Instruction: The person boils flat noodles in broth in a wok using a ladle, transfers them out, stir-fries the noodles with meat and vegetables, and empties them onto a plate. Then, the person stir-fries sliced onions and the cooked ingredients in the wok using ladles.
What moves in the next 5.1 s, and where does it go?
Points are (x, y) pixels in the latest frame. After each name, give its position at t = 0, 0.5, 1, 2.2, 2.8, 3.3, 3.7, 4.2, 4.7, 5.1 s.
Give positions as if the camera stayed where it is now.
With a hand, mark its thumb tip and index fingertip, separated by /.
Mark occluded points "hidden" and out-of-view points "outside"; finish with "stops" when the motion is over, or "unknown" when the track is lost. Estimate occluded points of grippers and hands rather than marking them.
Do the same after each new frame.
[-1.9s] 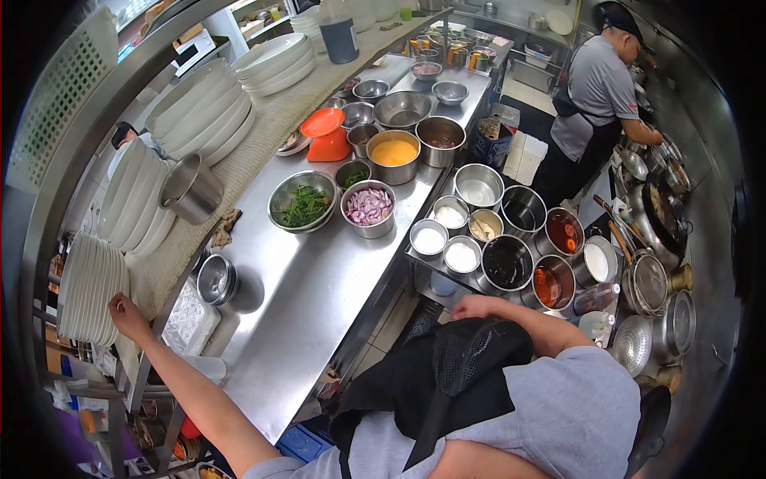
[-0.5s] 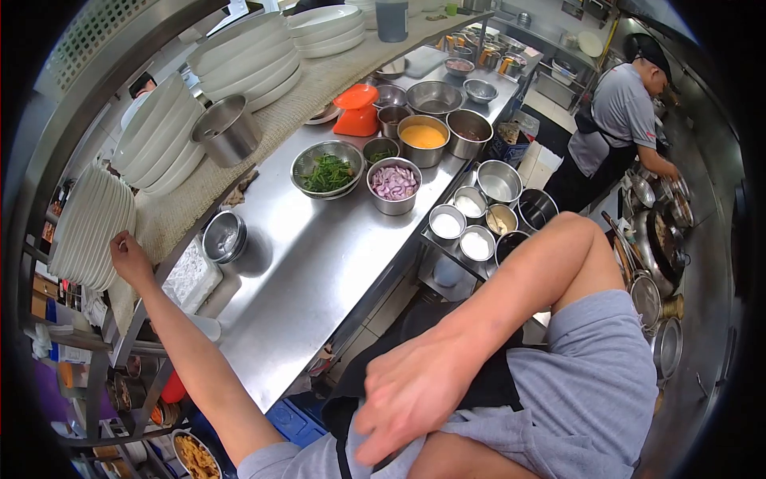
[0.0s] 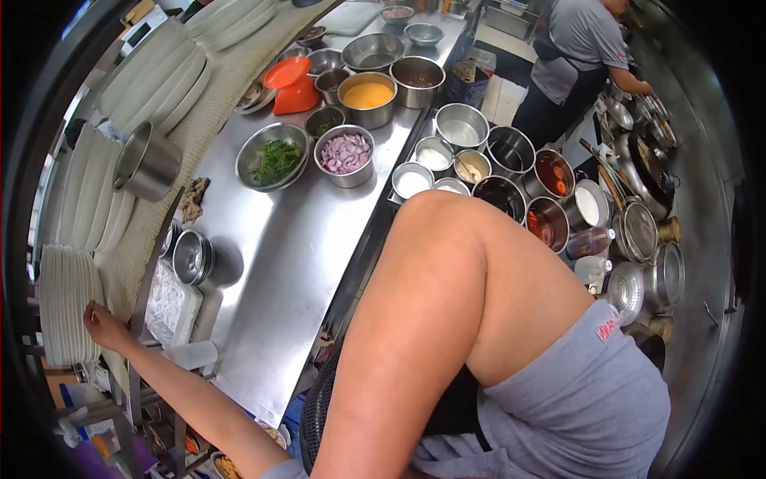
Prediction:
small steel bowl: hidden (212, 209) (243, 227) hidden (671, 417) (637, 435) (652, 354) (483, 316) (244, 248) (170, 256)
bunch of flat noodles: hidden (214, 208) (252, 229) hidden (627, 383) stops
right hand: outside (248, 242)/(234, 228) (264, 205)/(269, 205) unknown

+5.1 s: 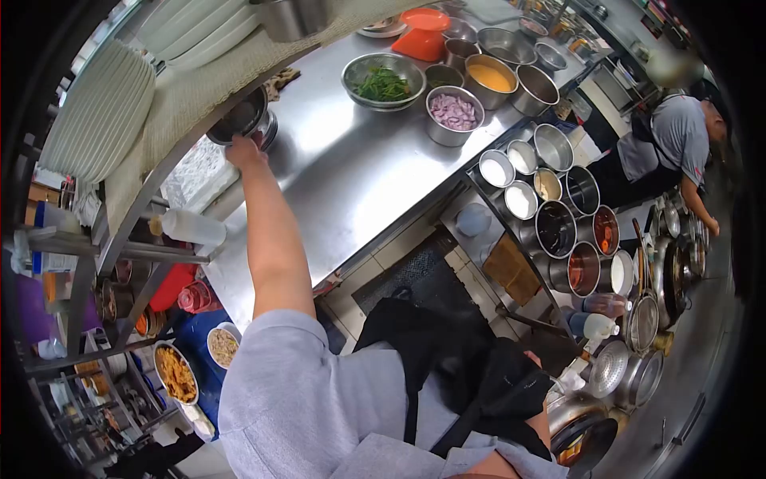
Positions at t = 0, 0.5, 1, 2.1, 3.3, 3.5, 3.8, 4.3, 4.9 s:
long steel ladle with wooden handle: (455, 457) (455, 457) (455, 457) outside outside (531, 476) (531, 475) (533, 473) outside
left hand: (238, 135)/(238, 132) (547, 246)/(549, 250) (552, 396)/(546, 396) (510, 322)/(509, 318) unknown
right hand: (519, 353)/(519, 357) (528, 370)/(523, 371) (497, 412)/(492, 411) outside outside outside outside stops

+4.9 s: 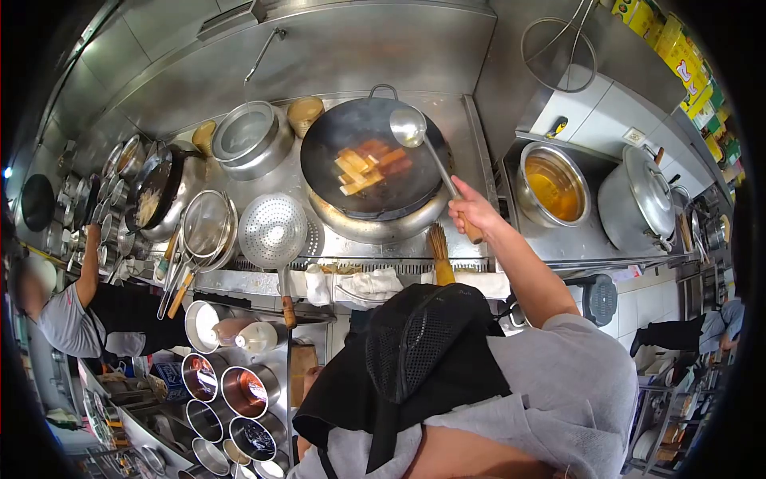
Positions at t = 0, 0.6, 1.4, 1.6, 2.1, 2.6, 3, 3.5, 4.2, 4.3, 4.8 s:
long steel ladle with wooden handle: (438, 164) (427, 177) (418, 181) (421, 178) (415, 187) (402, 193) (385, 157) (388, 140) (376, 144) (390, 155) (445, 180)
right hand: (450, 208)/(452, 181) (439, 219)/(441, 193) (435, 230)/(435, 198) (435, 228)/(437, 196) (428, 227)/(431, 199) (428, 224)/(423, 202) (454, 200)/(422, 172) (462, 144)/(418, 140) (458, 151)/(416, 146) (471, 176)/(433, 158) (455, 233)/(462, 202)

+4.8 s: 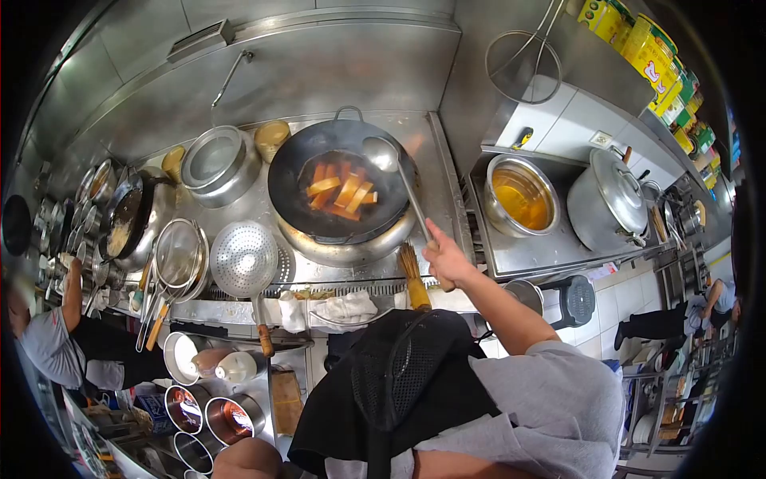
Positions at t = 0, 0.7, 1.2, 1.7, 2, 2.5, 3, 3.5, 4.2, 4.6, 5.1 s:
long steel ladle with wooden handle: (412, 201) (400, 215) (385, 203) (397, 182) (379, 212) (385, 198) (390, 234) (404, 218) (455, 255) (452, 263) (452, 263)
right hand: (425, 254)/(430, 222) (420, 257)/(420, 230) (405, 239)/(402, 216) (412, 233)/(412, 199) (406, 238)/(395, 222) (422, 256)/(413, 223) (457, 291)/(435, 257) (441, 278)/(435, 245) (458, 323)/(466, 294) (476, 311)/(472, 303) (653, 190)/(646, 181)

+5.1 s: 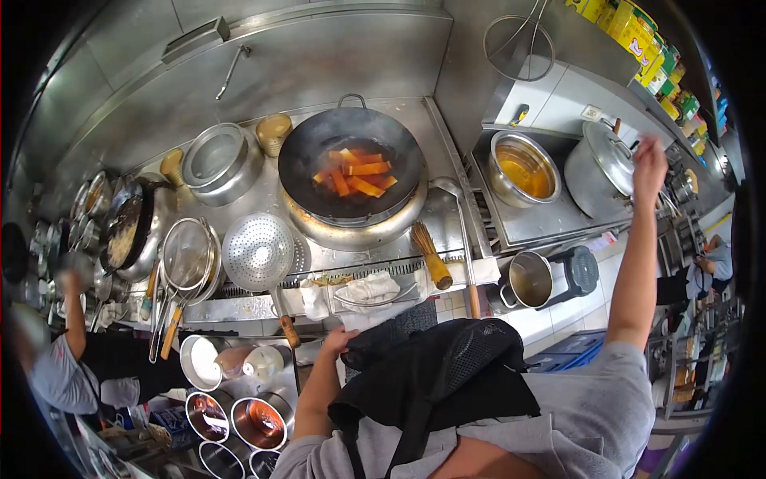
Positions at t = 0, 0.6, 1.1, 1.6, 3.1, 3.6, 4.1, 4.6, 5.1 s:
left hand: (358, 331)/(354, 331) (378, 402)/(372, 405) (390, 375)/(386, 380) (372, 396)/(363, 401) (372, 392)/(363, 391) (374, 390)/(363, 386) (368, 391)/(353, 386) (367, 397)/(357, 391) (371, 396)/(361, 391)
right hand: (646, 147)/(639, 140) (629, 82)/(637, 74) (643, 93)/(646, 86) (634, 85)/(636, 75) stops

